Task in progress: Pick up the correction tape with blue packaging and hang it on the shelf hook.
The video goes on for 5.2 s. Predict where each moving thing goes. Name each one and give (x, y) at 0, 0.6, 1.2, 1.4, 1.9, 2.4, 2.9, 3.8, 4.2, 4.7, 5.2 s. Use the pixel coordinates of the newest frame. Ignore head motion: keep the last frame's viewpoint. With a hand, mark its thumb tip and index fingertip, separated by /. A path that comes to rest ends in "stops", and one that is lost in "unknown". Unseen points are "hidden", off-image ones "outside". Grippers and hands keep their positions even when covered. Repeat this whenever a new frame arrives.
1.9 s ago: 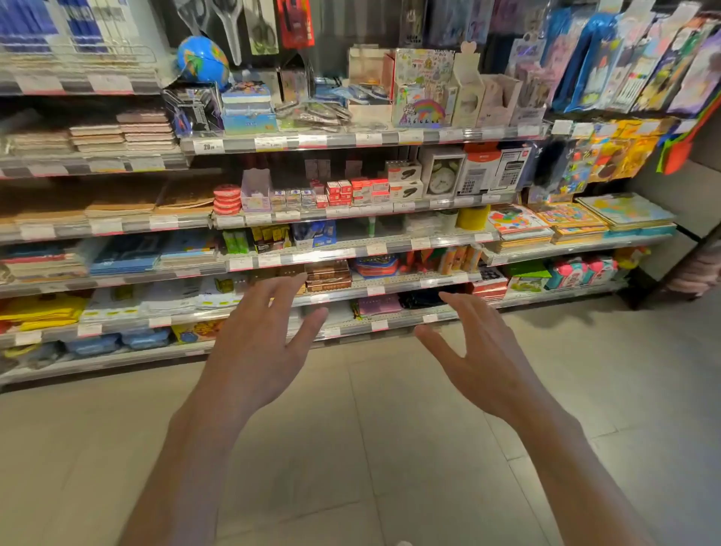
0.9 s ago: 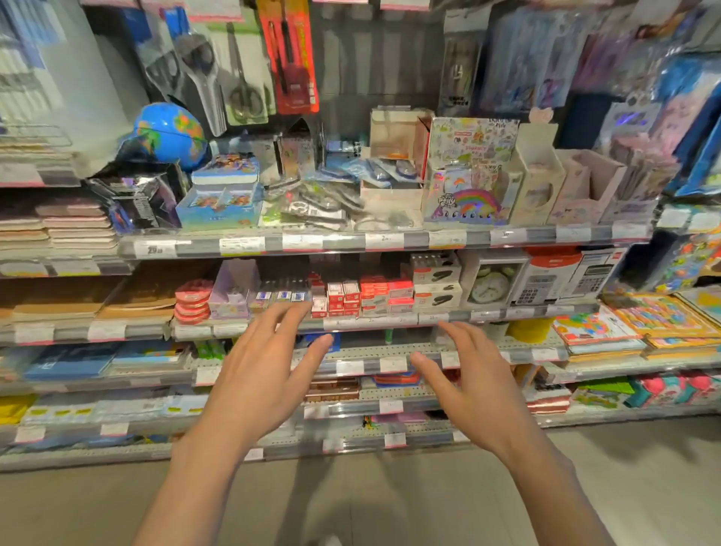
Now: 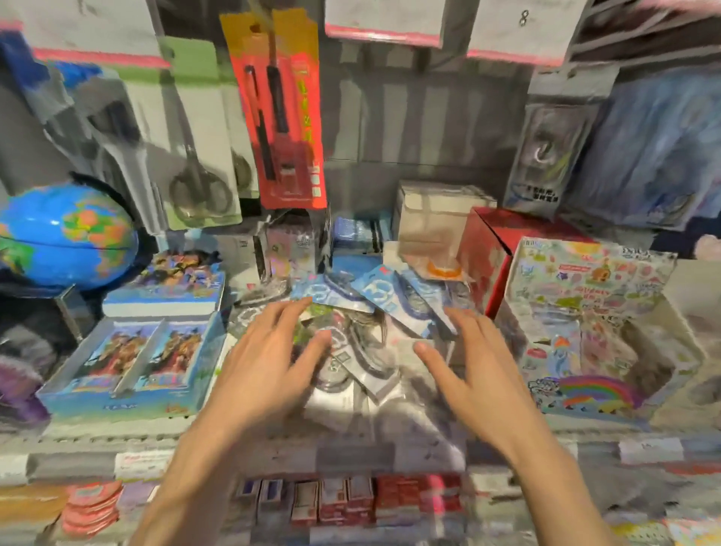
blue correction tape pack: (394, 298) (389, 287) (367, 271) (328, 263) (348, 256) (593, 197) (682, 180) (628, 120) (601, 119) (535, 116) (529, 117)
left hand: (327, 328)/(308, 293) (372, 279)/(356, 269) (332, 266)/(327, 258) (293, 256)/(290, 248) (296, 250)/(298, 239) (526, 180)/(531, 174) (644, 105)/(653, 79) (657, 62)/outside (578, 148)/(596, 75) (519, 133)/(508, 82) (502, 155)/(496, 124)
right hand: (422, 343)/(444, 305) (408, 293)/(409, 279) (410, 298)/(416, 282) (390, 290)/(398, 274) (353, 280)/(366, 235) (601, 241)/(647, 187) outside/(711, 165) (691, 117)/(680, 104) (645, 127)/(662, 98) (569, 133)/(576, 96) (567, 141)/(571, 105)

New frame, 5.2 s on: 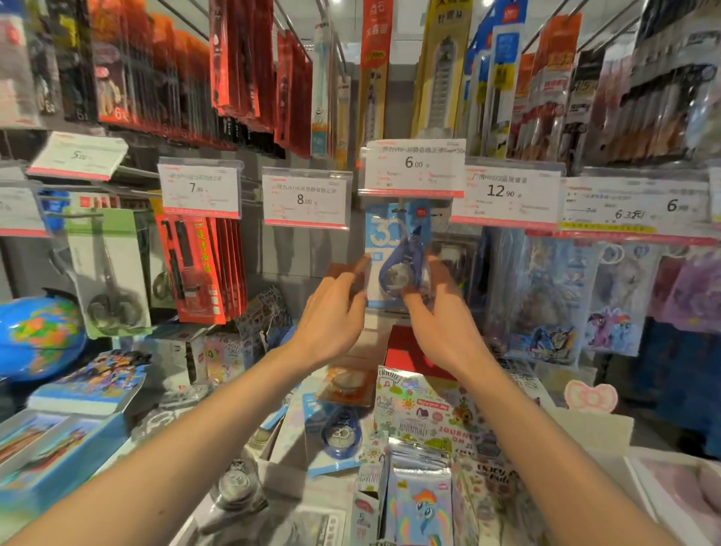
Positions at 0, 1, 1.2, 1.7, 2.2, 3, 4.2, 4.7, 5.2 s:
blue correction tape pack: hidden (212, 394) (212, 393) (192, 379) (271, 365) (472, 308) (401, 272) (396, 262) (386, 259)
left hand: (362, 290)/(364, 263) (203, 399)/(207, 391) (201, 398)/(210, 386) (192, 372)/(200, 365) (253, 346)/(262, 333) (392, 242)/(375, 181) (371, 291)/(368, 236) (372, 281)/(366, 230) (352, 301)/(346, 261)
right hand: (407, 282)/(417, 251) (246, 403)/(263, 398) (245, 405)/(262, 386) (207, 393)/(241, 354) (284, 363)/(303, 331) (485, 310)/(498, 280) (410, 288)/(438, 230) (405, 285)/(421, 250) (392, 305)/(405, 278)

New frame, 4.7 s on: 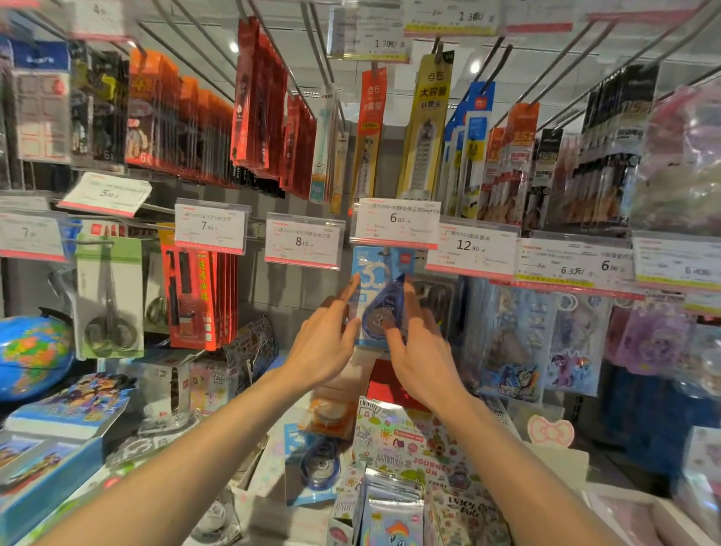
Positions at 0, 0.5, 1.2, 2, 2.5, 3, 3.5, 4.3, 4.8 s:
blue correction tape pack: (313, 464) (313, 464) (292, 457) (234, 440) (234, 390) (393, 378) (414, 324) (383, 309) (380, 302)
left hand: (359, 315)/(356, 269) (340, 333)/(336, 295) (269, 453)/(277, 439) (223, 427)/(230, 420) (215, 379)/(224, 367) (361, 366)/(365, 347) (354, 270)/(360, 205) (342, 320)/(349, 275) (351, 324)/(353, 273)
right hand: (388, 320)/(405, 289) (376, 338)/(390, 314) (302, 453)/(314, 449) (217, 451)/(248, 423) (222, 399)/(248, 354) (399, 401)/(411, 358) (422, 343)/(444, 296) (380, 321)/(403, 285) (381, 344)/(406, 283)

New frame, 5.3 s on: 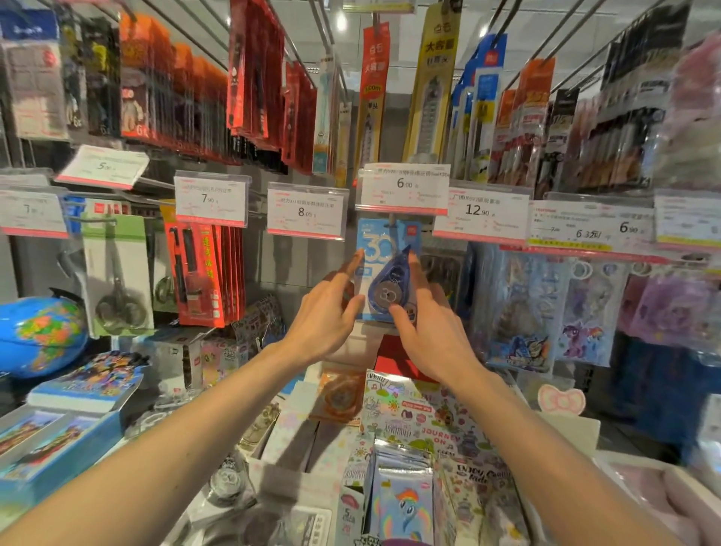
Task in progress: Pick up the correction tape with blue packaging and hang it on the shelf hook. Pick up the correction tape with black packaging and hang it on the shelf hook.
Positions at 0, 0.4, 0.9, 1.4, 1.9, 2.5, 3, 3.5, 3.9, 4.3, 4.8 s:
black correction tape pack: (225, 478) (225, 478) (225, 478) (225, 478) (202, 476) (207, 377) (266, 302) (255, 261) (257, 262) (251, 266) (264, 259)
white 7.90 price tag: (211, 199) (211, 199) (211, 199) (211, 199) (211, 199) (211, 199) (211, 199) (192, 171) (203, 186) (203, 194) (203, 194)
left hand: (364, 292)/(359, 244) (359, 305)/(357, 262) (289, 361)/(294, 334) (154, 429)/(164, 408) (186, 424)/(183, 424) (161, 329)/(173, 319) (182, 230)/(188, 206) (167, 226)/(152, 168) (171, 232)/(158, 177) (206, 276)/(211, 230) (223, 282)/(231, 232)
right hand: (392, 302)/(414, 248) (391, 317)/(415, 281) (358, 378)/(363, 364) (194, 435)/(210, 433) (192, 470)/(220, 438) (191, 373)/(224, 337) (251, 309)/(265, 288) (244, 270)/(251, 249) (242, 259)/(268, 240) (237, 269)/(276, 234) (248, 271)/(274, 236)

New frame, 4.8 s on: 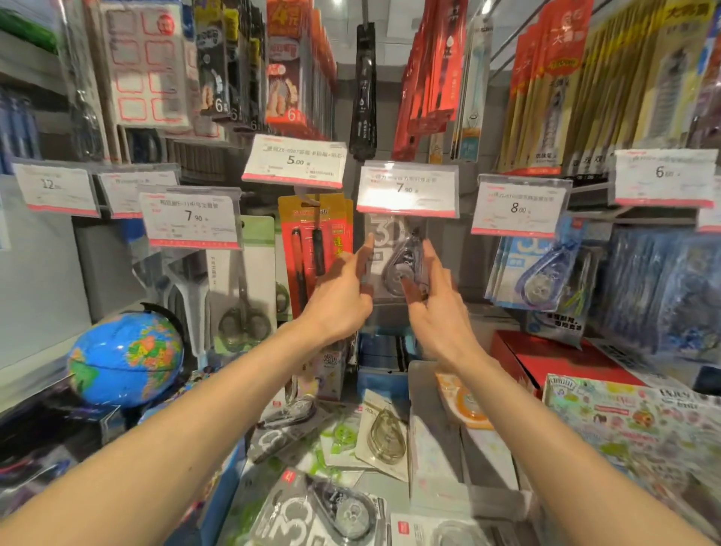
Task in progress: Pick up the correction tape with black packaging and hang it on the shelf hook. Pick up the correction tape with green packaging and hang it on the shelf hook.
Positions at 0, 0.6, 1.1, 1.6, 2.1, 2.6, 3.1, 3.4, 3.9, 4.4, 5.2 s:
black correction tape pack: (323, 512) (323, 512) (309, 518) (306, 474) (326, 406) (429, 341) (427, 272) (414, 264) (400, 266) (393, 260) (389, 255)
white 7.90 price tag: (408, 190) (408, 190) (408, 190) (408, 190) (408, 190) (408, 190) (408, 168) (406, 188) stops
left hand: (365, 287)/(368, 232) (309, 403)/(316, 359) (288, 493)/(296, 439) (286, 447)/(293, 409) (308, 366)/(315, 362) (398, 285)/(397, 277) (383, 240)/(379, 167) (374, 253)/(371, 175) (367, 282)/(372, 226) (365, 287)/(371, 235) (303, 493)/(295, 483)
right hand: (405, 275)/(425, 234) (360, 404)/(363, 395) (318, 537)/(331, 475) (318, 488)/(336, 442) (339, 419)/(354, 396) (447, 352)/(440, 327) (443, 291)/(444, 266) (427, 270)/(434, 249) (410, 284)/(432, 226) (402, 273)/(424, 227) (334, 529)/(349, 502)

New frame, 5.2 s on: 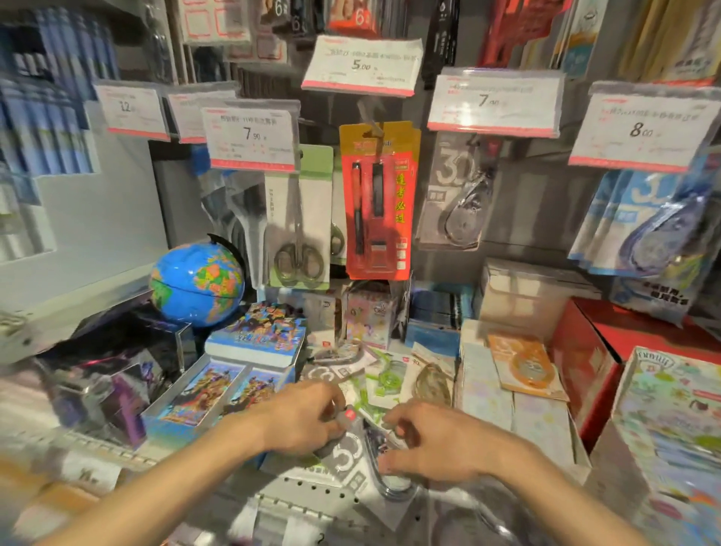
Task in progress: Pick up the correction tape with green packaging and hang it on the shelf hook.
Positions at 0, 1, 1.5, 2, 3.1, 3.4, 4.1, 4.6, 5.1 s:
green correction tape pack: (383, 379) (387, 374) (356, 376) (365, 346) (689, 288) (659, 246) (587, 238) (569, 229) (557, 224)
white 8.00 price tag: (640, 131) (640, 131) (640, 131) (640, 131) (640, 131) (656, 108) (612, 135) stops
left hand: (347, 422)/(339, 413) (378, 385)/(361, 395) (321, 360)/(322, 361) (315, 361)/(320, 351) (624, 240)/(594, 183) (621, 186)/(624, 96) (578, 217)/(585, 147) (571, 236)/(551, 171) (539, 239)/(532, 181)
right hand: (374, 459)/(390, 438) (413, 405)/(412, 403) (406, 387)/(406, 408) (377, 347)/(398, 335) outside (716, 251)/outside (617, 220)/(654, 159) (594, 249)/(623, 193) (579, 251)/(613, 189)

